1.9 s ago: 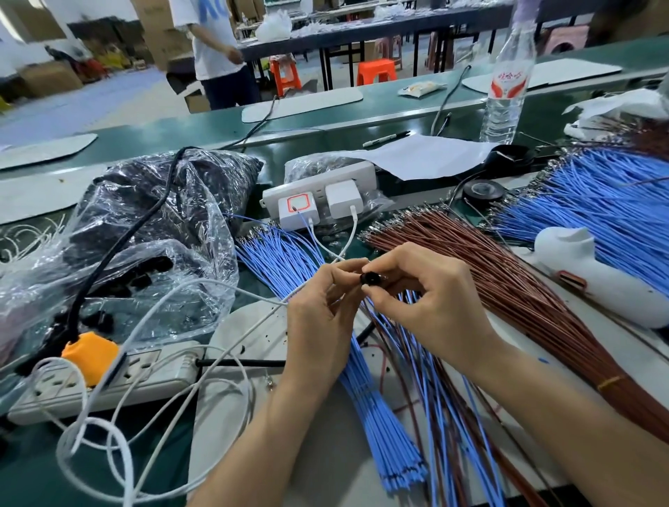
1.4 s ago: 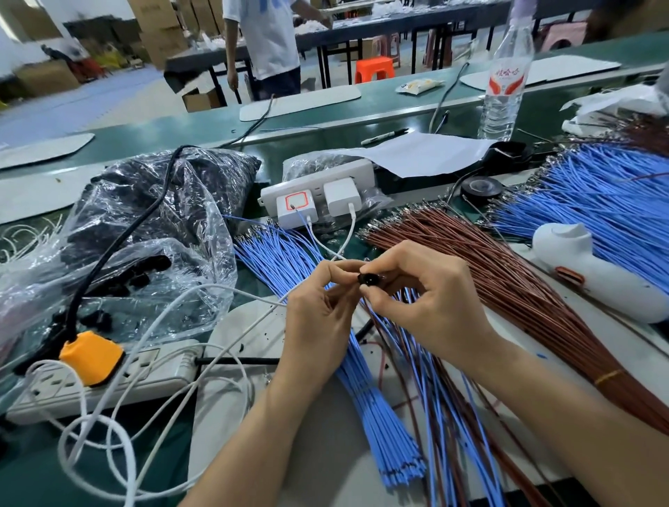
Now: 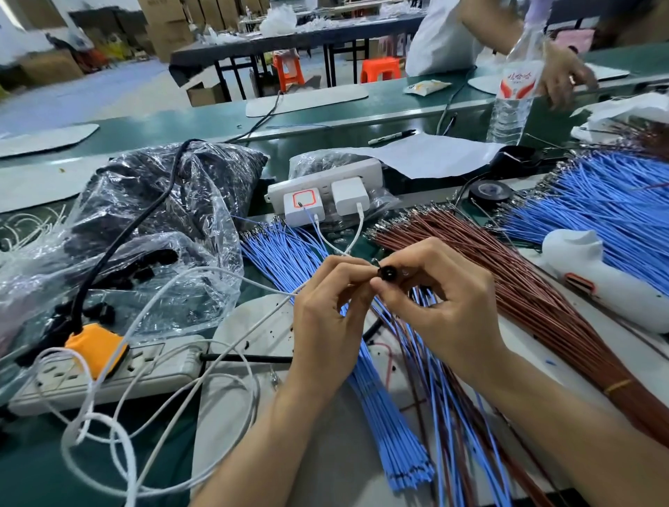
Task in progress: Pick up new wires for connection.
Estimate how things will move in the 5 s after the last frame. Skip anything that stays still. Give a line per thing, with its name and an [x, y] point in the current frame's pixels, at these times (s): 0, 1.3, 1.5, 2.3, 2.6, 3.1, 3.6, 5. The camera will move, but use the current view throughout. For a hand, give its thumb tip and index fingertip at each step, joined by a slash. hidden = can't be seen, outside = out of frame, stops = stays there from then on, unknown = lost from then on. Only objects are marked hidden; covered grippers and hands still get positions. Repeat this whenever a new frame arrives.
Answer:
left hand: [372, 278]/[377, 275] [372, 281]/[378, 282] [369, 283]/[377, 283] [383, 284]/[382, 256] [383, 281]/[380, 262] [387, 283]/[381, 263] [389, 282]/[381, 269] [388, 283]/[383, 257]
right hand: [378, 276]/[385, 266] [378, 277]/[384, 268] [378, 279]/[384, 267] [382, 278]/[388, 252] [372, 281]/[380, 275] [381, 283]/[376, 272] [376, 281]/[377, 273] [373, 285]/[371, 279]

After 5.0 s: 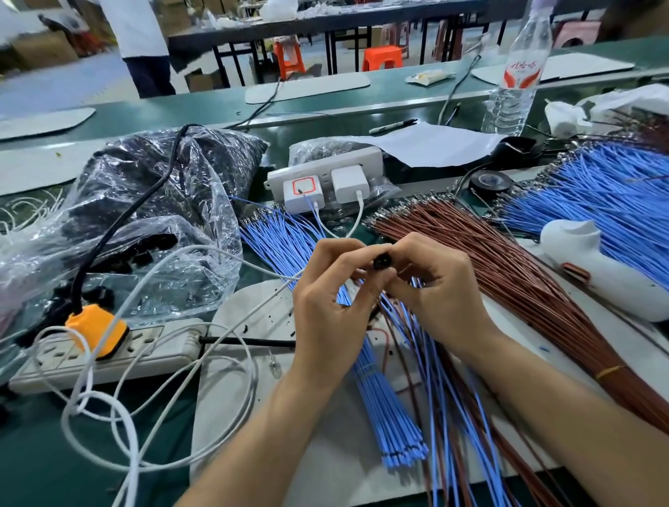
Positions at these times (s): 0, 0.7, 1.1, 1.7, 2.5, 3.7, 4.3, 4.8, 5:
small black socket with blue and brown wires: [383, 261] [388, 261] [387, 261] [387, 266] [381, 264] [325, 240] [378, 249] [386, 250] [387, 252]
left hand: [388, 268]/[383, 242] [385, 267]/[389, 237] [384, 266]/[386, 234] [381, 269]/[384, 244] [389, 267]/[381, 255] [340, 242]/[333, 221] [372, 264]/[369, 259] [368, 259]/[370, 248] [367, 259]/[369, 248]
right hand: [372, 270]/[371, 264] [376, 268]/[388, 266] [379, 266]/[384, 264] [375, 267]/[375, 263] [373, 265]/[371, 264] [409, 234]/[399, 235] [370, 260]/[373, 248] [379, 258]/[386, 248] [374, 256]/[385, 248]

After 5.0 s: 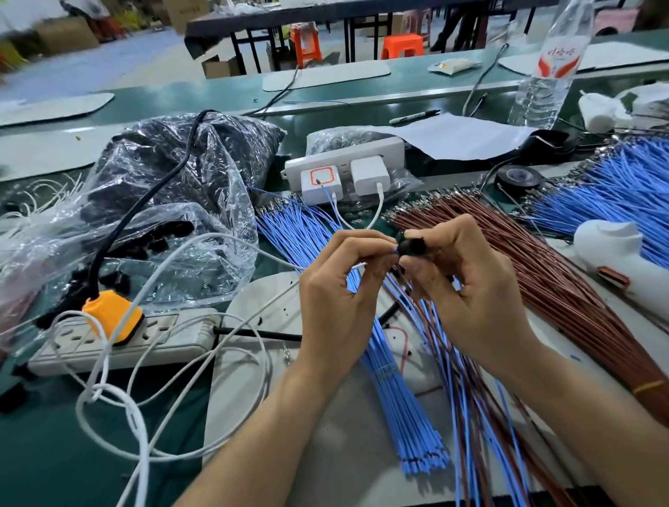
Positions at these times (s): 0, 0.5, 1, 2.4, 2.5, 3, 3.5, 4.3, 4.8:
small black socket with blue and brown wires: [412, 247] [408, 253] [405, 253] [394, 250] [390, 246] [405, 258] stops
left hand: [389, 254]/[392, 242] [392, 256]/[394, 249] [391, 255]/[394, 247] [393, 252]/[395, 233] [391, 250]/[393, 232] [404, 264]/[401, 242] [407, 264]/[409, 235] [406, 263]/[409, 240] [399, 262]/[404, 237]
right hand: [399, 251]/[411, 243] [402, 259]/[409, 246] [401, 260]/[404, 244] [396, 258]/[399, 239] [394, 260]/[393, 244] [406, 257]/[390, 249] [398, 255]/[401, 257] stops

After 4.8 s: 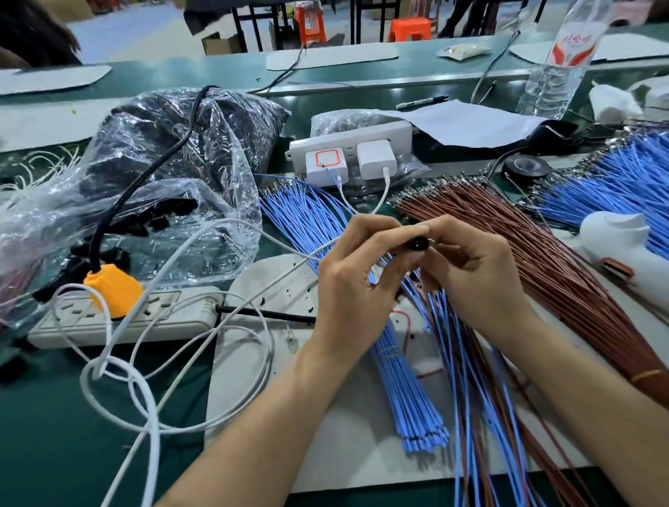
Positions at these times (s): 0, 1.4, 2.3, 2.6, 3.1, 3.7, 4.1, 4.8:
small black socket with blue and brown wires: [417, 244] [408, 226] [417, 230] [416, 229] [418, 231] [406, 233] [411, 234] [415, 236]
left hand: [407, 245]/[414, 220] [410, 232]/[403, 203] [396, 235]/[401, 225] [395, 235]/[400, 228] [396, 239]/[398, 235] [406, 240]/[405, 205] [410, 242]/[412, 215] [414, 243]/[413, 217]
right hand: [410, 243]/[406, 238] [438, 210]/[416, 203] [417, 233]/[417, 209] [416, 232]/[419, 205] [420, 232]/[418, 209] [454, 220]/[422, 199] [442, 204]/[438, 198] [416, 237]/[419, 221]

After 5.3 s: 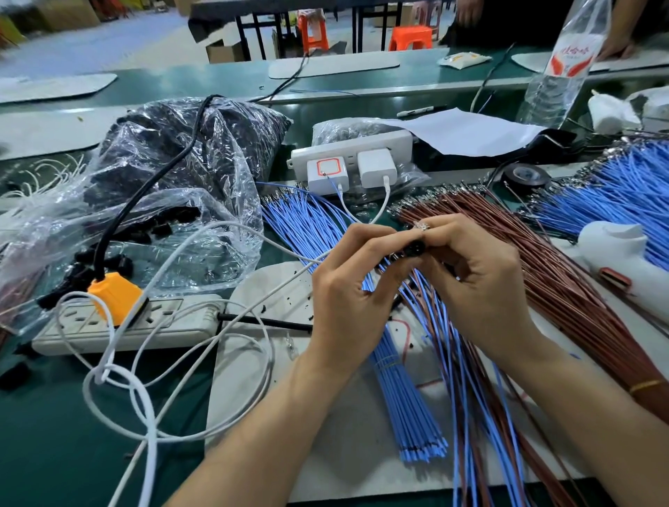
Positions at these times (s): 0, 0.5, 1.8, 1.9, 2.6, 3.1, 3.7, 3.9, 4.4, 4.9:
tiny clear glass bulb: [421, 227] [428, 224] [431, 230] [433, 230] [428, 229] [422, 225] [429, 239] [420, 241] hidden hidden
left hand: [409, 252]/[410, 226] [407, 250]/[406, 224] [409, 252]/[409, 225] [410, 251]/[410, 224] [407, 252]/[411, 226] [407, 250]/[407, 232] [407, 249]/[402, 230] [409, 252]/[404, 236] [408, 258]/[406, 241] [411, 266]/[408, 248]
right hand: [417, 247]/[410, 238] [414, 246]/[410, 238] [415, 248]/[412, 243] [415, 248]/[412, 243] [417, 246]/[412, 241] [416, 248]/[406, 238] [439, 233]/[434, 230] [423, 233]/[420, 231] [425, 242]/[426, 242] [428, 245]/[430, 250]

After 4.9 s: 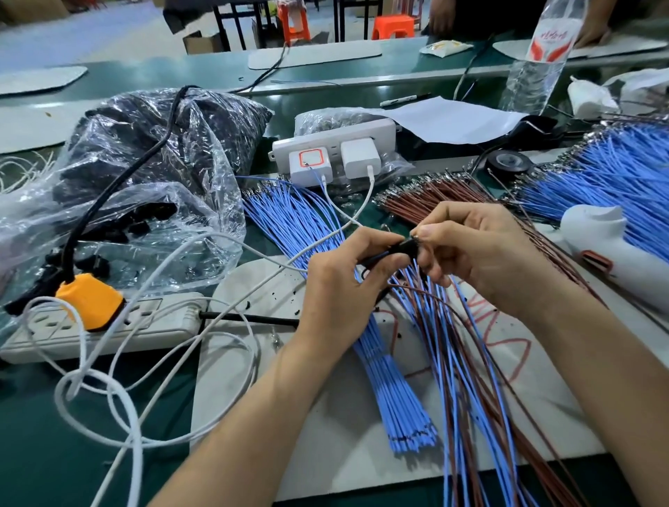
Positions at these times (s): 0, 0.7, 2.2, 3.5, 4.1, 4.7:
left hand: [399, 255]/[395, 236] [401, 255]/[403, 239] [401, 258]/[401, 244] [394, 245]/[401, 249] [398, 251]/[397, 256] [392, 246]/[387, 237]
right hand: [415, 232]/[417, 237] [400, 238]/[413, 238] [414, 238]/[415, 247] [414, 242]/[404, 238] [410, 253]/[402, 249] [409, 241]/[401, 236]

